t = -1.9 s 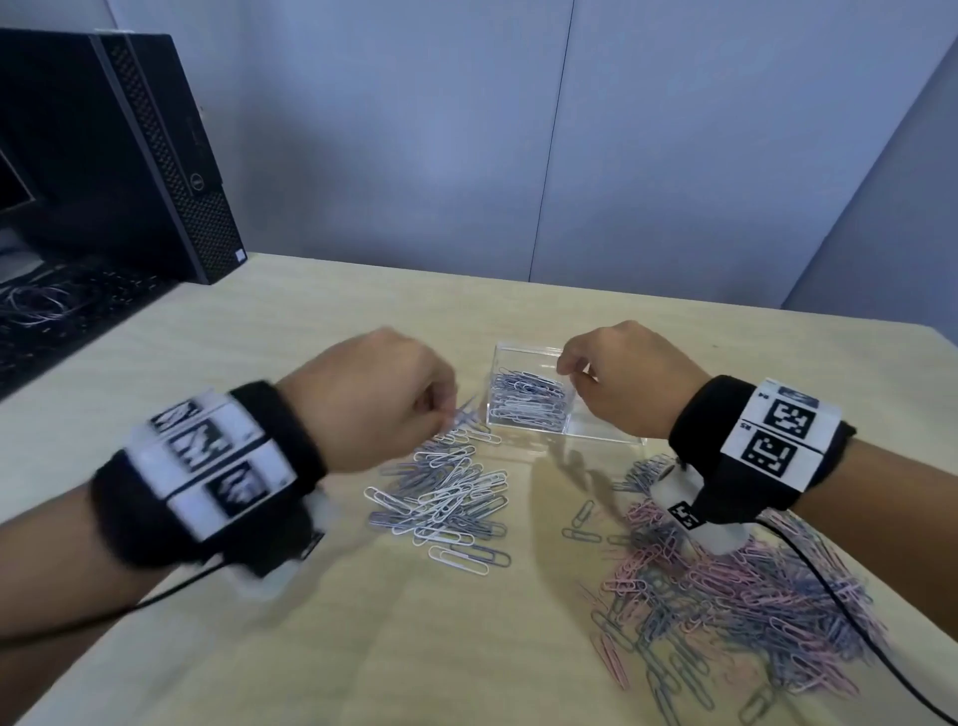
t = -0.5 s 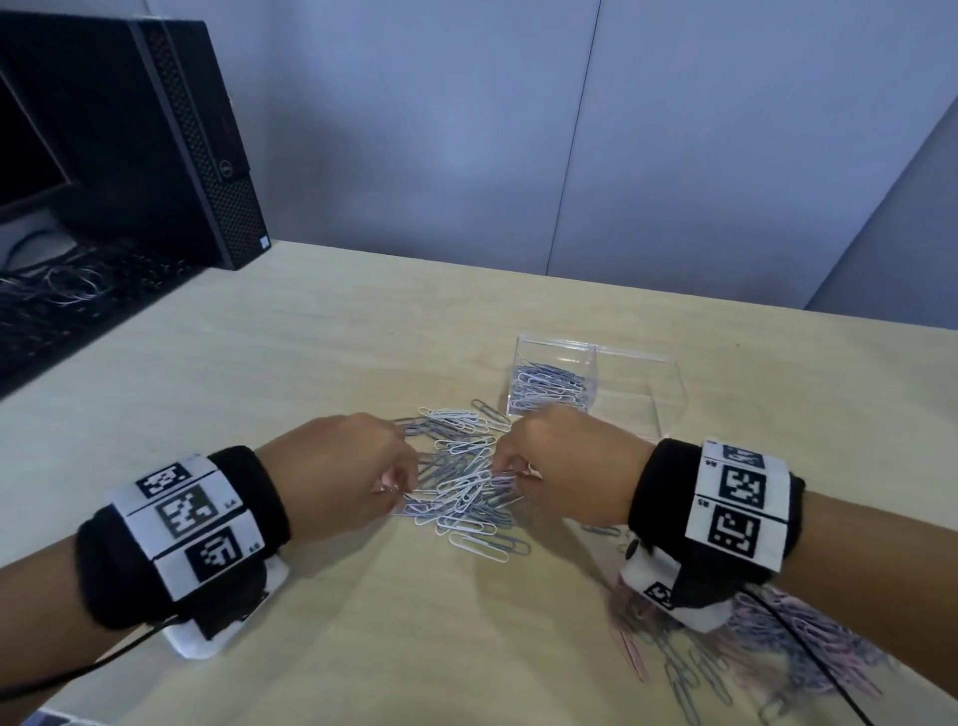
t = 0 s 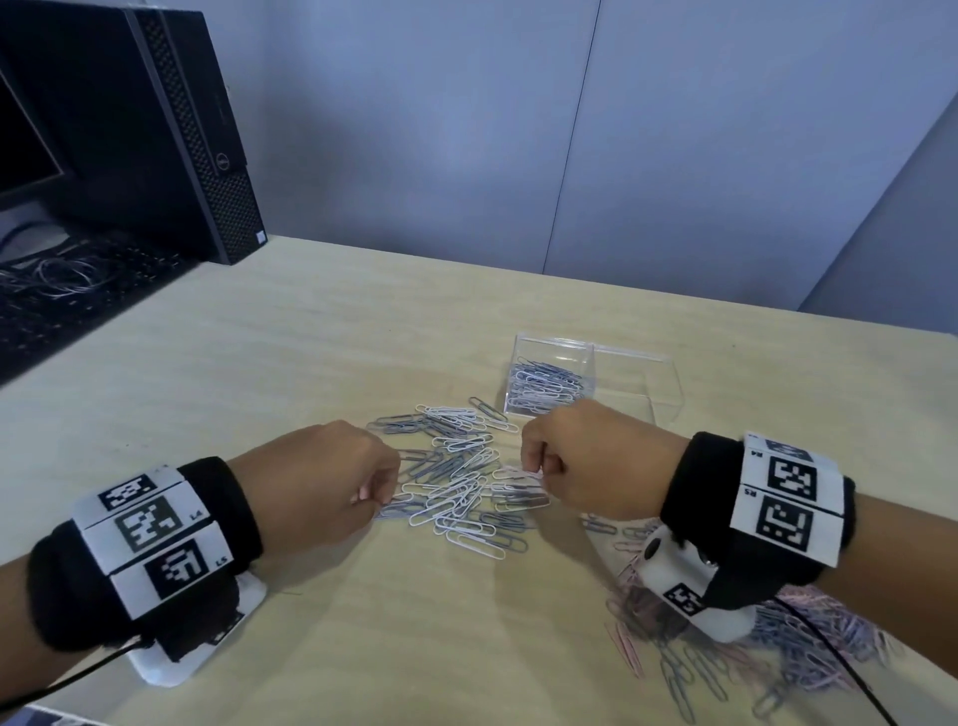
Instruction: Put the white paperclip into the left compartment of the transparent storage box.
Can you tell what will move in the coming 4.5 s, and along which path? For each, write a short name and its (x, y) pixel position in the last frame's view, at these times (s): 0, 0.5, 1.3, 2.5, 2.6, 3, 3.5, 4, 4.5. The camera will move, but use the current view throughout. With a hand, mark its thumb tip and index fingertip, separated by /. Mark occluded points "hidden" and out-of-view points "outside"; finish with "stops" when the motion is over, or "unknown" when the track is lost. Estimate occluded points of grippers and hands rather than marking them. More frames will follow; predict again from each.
white paperclip: hidden hidden hidden hidden hidden (462, 418) (441, 399) (522, 338) hidden
small bunch of white paperclips: hidden hidden (533, 474) (570, 380) (563, 384) (572, 384) hidden hidden hidden
left hand: (375, 495)/(381, 503) (385, 513)/(379, 512) (496, 366)/(510, 364) (422, 413)/(432, 406) (441, 411)/(446, 400) (452, 408)/(451, 419) (435, 399)/(435, 405) (514, 338)/(512, 339) (561, 333)/(565, 328)
right hand: (552, 471)/(523, 472) (551, 439)/(524, 457) (556, 468)/(550, 481) (555, 381)/(552, 387) (565, 383)/(561, 398) (576, 375)/(576, 393) (500, 443)/(513, 424) (515, 437)/(506, 426) (524, 438)/(510, 431)

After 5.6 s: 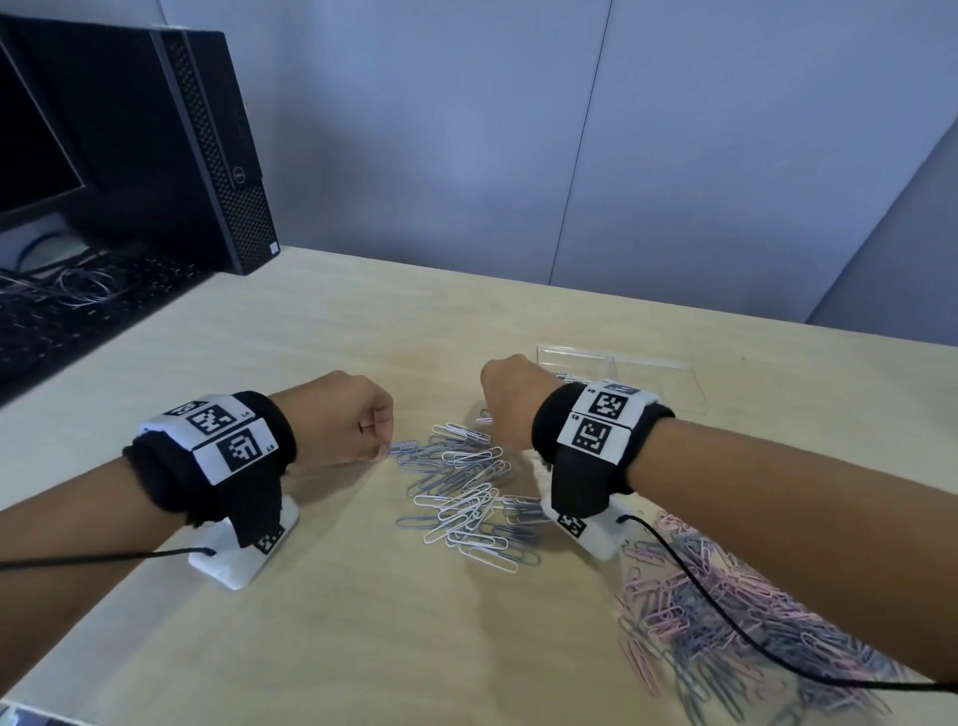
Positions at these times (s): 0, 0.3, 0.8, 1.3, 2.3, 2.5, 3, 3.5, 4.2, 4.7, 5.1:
pale blue paperclips: (403, 449) (401, 451) (401, 450) (522, 368) hidden hidden hidden hidden hidden hidden hidden
bunch of white and pale blue paperclips: hidden hidden hidden hidden hidden hidden (454, 491) (448, 475) (544, 334) hidden hidden
small bunch of pale blue paperclips: hidden hidden hidden hidden hidden hidden (523, 502) (540, 501) (557, 502) (563, 500) (575, 427)
left hand: (384, 446)/(382, 445) (383, 451)/(380, 449) (380, 452)/(380, 449) (503, 373)/(503, 370) (552, 348)/(554, 357) (494, 406)/(498, 412) (446, 509)/(432, 508) (438, 472)/(429, 482) (523, 331)/(515, 333) (560, 356)/(559, 366) (542, 344)/(558, 353)
right hand: (503, 416)/(493, 408) (514, 430)/(511, 429) (526, 445)/(525, 448) (605, 378)/(596, 381) (603, 386)/(594, 398) (565, 455)/(546, 459) (537, 487)/(515, 488) (547, 511)/(551, 498) (588, 503)/(584, 512) (587, 506)/(587, 516) (582, 427)/(568, 424)

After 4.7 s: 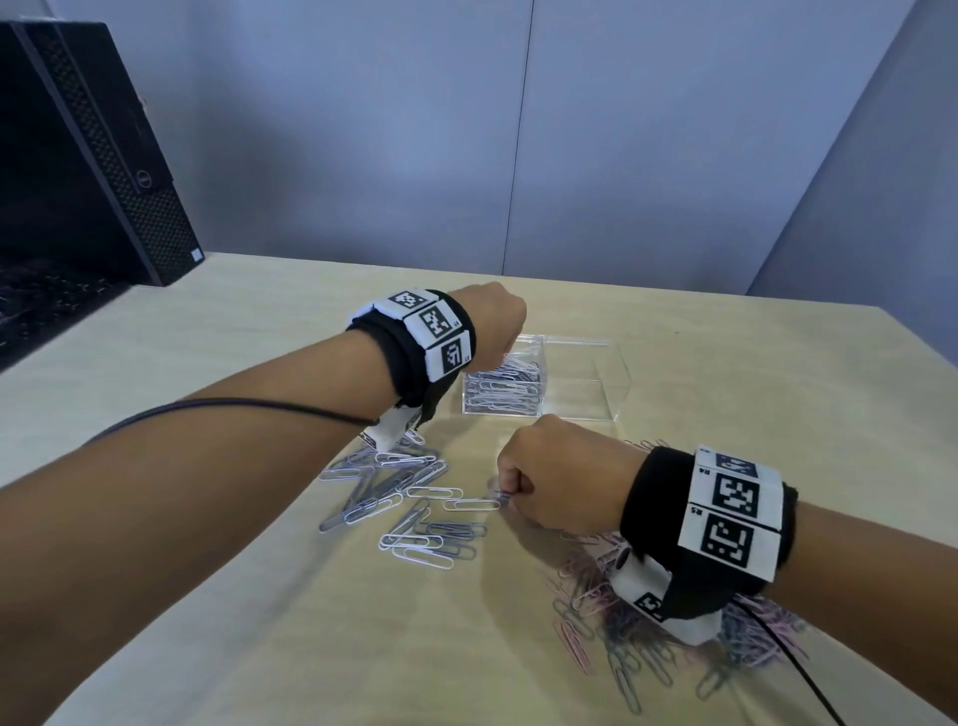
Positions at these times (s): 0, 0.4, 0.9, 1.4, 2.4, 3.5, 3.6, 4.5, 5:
small bunch of pale blue paperclips: (498, 489) (502, 415) (513, 361) hidden hidden hidden hidden hidden hidden
white paperclip: hidden hidden hidden (420, 462) (398, 416) hidden hidden hidden hidden
white paperclip: (472, 504) (472, 504) (472, 504) (470, 501) (439, 477) (445, 488) (445, 490) (511, 358) hidden
left hand: (490, 345)/(491, 356) (468, 335)/(487, 342) (372, 456)/(386, 451) (405, 455)/(410, 465) (392, 411)/(393, 418) (499, 354)/(505, 359) (499, 353)/(503, 358) (342, 498)/(347, 501) (373, 500)/(349, 498)
right hand: (522, 493)/(523, 503) (510, 415)/(495, 414) (508, 365)/(496, 377) (462, 511)/(461, 505) (454, 476)/(440, 464) (453, 486)/(460, 483) (459, 482)/(461, 482) (499, 360)/(497, 376) (447, 535)/(447, 517)

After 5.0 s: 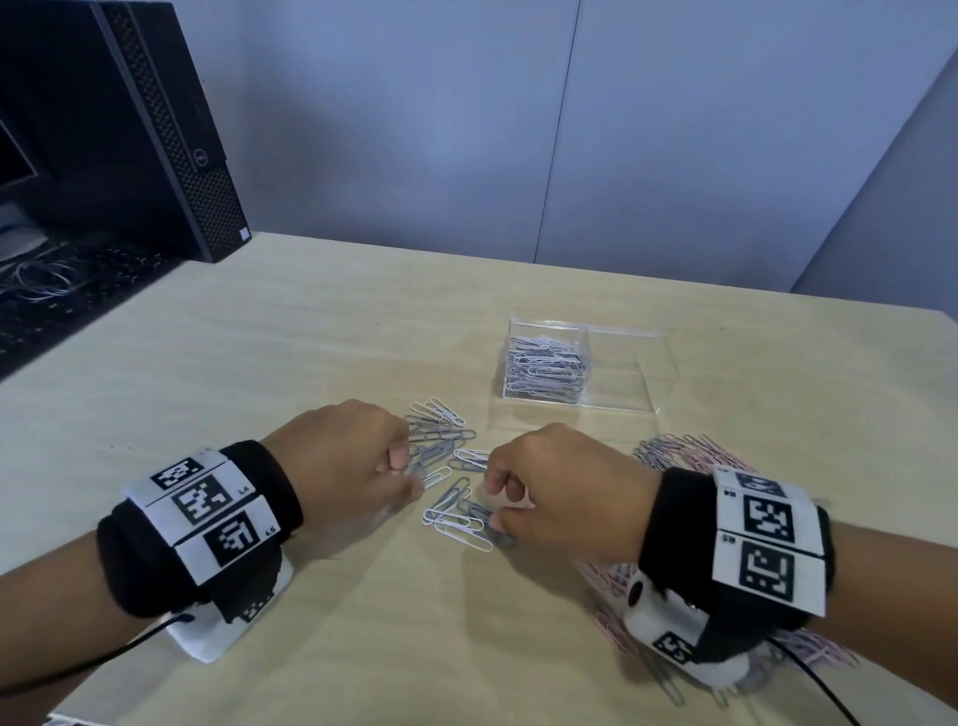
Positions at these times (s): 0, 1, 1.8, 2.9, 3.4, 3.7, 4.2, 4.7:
white paperclip: (431, 479) (422, 463) (538, 325) hidden hidden hidden hidden hidden
small bunch of white paperclips: (472, 460) (472, 460) (472, 460) (487, 463) (475, 459) (474, 460) (473, 436) (478, 440)
pale blue paperclip: hidden hidden hidden hidden (420, 433) (417, 431) (404, 436) (391, 443)
left hand: (419, 476)/(395, 474) (402, 454)/(403, 464) (513, 312)/(520, 325) (415, 437)/(419, 432) (391, 430)/(413, 435) (393, 430)/(400, 430) (384, 430)/(388, 435) (370, 442)/(362, 448)
right hand: (492, 514)/(490, 497) (557, 345)/(536, 335) (608, 371)/(602, 387) (497, 462)/(502, 463) (491, 459)/(493, 451) (496, 457)/(503, 458) (500, 440)/(501, 436) (511, 440)/(506, 442)

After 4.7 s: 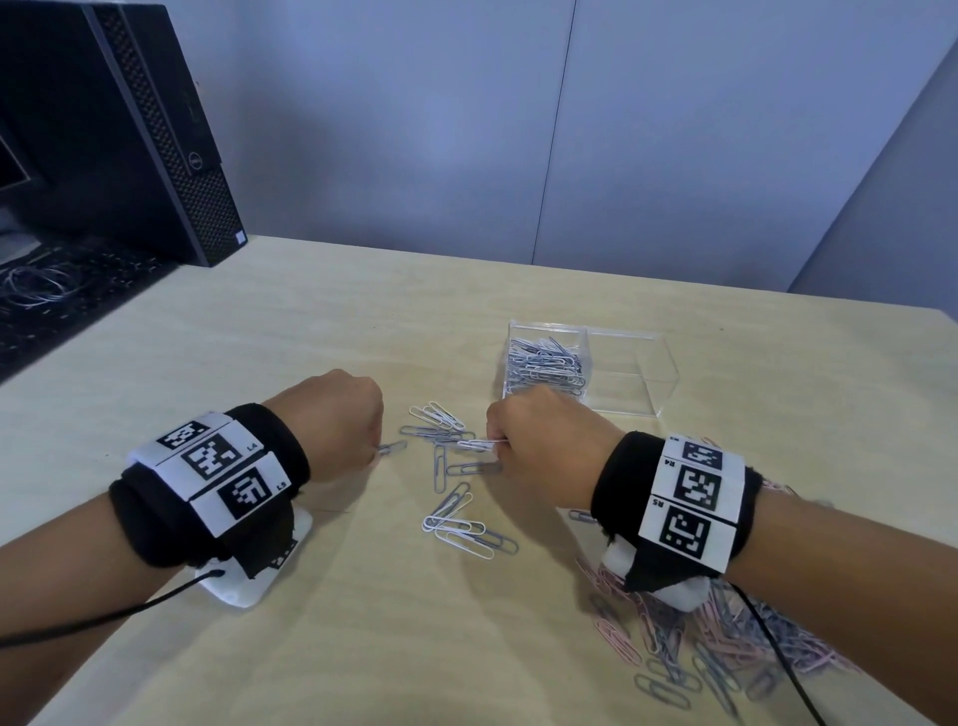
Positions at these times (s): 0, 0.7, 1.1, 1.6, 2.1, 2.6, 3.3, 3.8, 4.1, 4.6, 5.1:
small bunch of white paperclips: (479, 445) (513, 405) (549, 352) (551, 351) hidden hidden hidden hidden hidden hidden hidden
pale blue paperclip: (391, 448) (395, 457) (398, 454) (431, 456) (561, 342) hidden hidden hidden hidden hidden hidden
small bunch of pale blue paperclips: (497, 542) (497, 542) (497, 542) (497, 542) (497, 542) (484, 536) (476, 528) (531, 405) (556, 348) hidden hidden
white paperclip: (460, 527) (460, 527) (460, 527) (460, 527) (460, 527) (460, 527) (459, 501) (451, 462) (519, 353) (535, 347) hidden
small bunch of pale blue paperclips: (436, 436) (436, 436) (436, 436) (436, 436) (436, 436) (436, 436) (436, 436) (436, 436) (436, 436) (446, 433) (455, 431)
left hand: (369, 448)/(362, 453) (371, 445)/(376, 454) (367, 448)/(383, 449) (407, 466)/(423, 455) (532, 332)/(553, 334) (472, 457)/(480, 456) (449, 498)/(443, 500) (435, 467)/(458, 465) (505, 365)/(524, 352) (533, 347)/(544, 349) (424, 420)/(454, 413)
right hand: (512, 444)/(507, 446) (540, 404)/(534, 414) (576, 348)/(571, 356) (570, 360)/(555, 343) (535, 467)/(526, 461) (477, 539)/(509, 532) (482, 519)/(516, 521) (532, 446)/(541, 458) (585, 355)/(572, 368) (560, 375)/(537, 376) (473, 439)/(478, 423)

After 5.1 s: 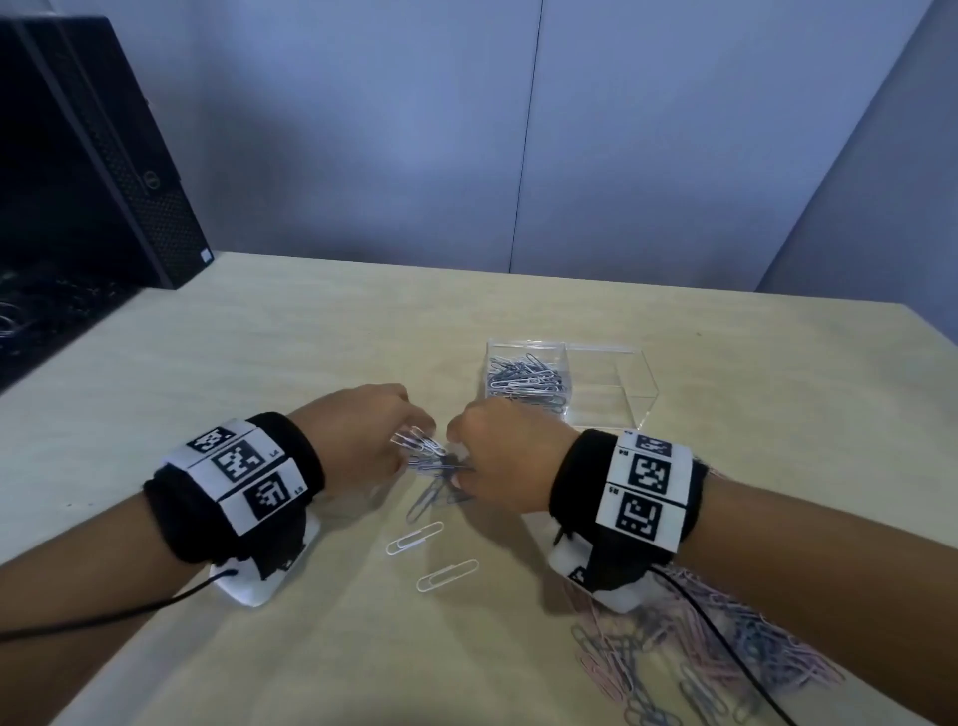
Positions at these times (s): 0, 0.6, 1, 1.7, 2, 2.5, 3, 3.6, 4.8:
small bunch of white paperclips: (418, 442) (424, 446) (414, 441) (425, 448) (441, 405) hidden hidden hidden hidden
small bunch of pale blue paperclips: (434, 464) (436, 466) (430, 463) (456, 448) hidden hidden hidden hidden hidden
white paperclip: hidden hidden hidden hidden (428, 449) (428, 449) (428, 449) (428, 459) (432, 507)
pale blue paperclip: (461, 497) (461, 497) (461, 497) (461, 497) (461, 497) (461, 497) (461, 497) (481, 492) (451, 562)
left hand: (404, 449)/(434, 439) (412, 446)/(409, 449) (400, 445)/(405, 438) (408, 448)/(406, 452) (423, 404)/(425, 410) (516, 355)/(518, 354) (451, 401)/(448, 402) (408, 450)/(411, 460) (422, 507)/(416, 501)
right hand: (454, 467)/(459, 449) (460, 454)/(462, 449) (441, 458)/(446, 452) (474, 445)/(474, 445) (550, 354)/(539, 366) (561, 370)/(561, 384) (487, 484)/(484, 491) (496, 497)/(490, 489) (483, 563)/(474, 569)

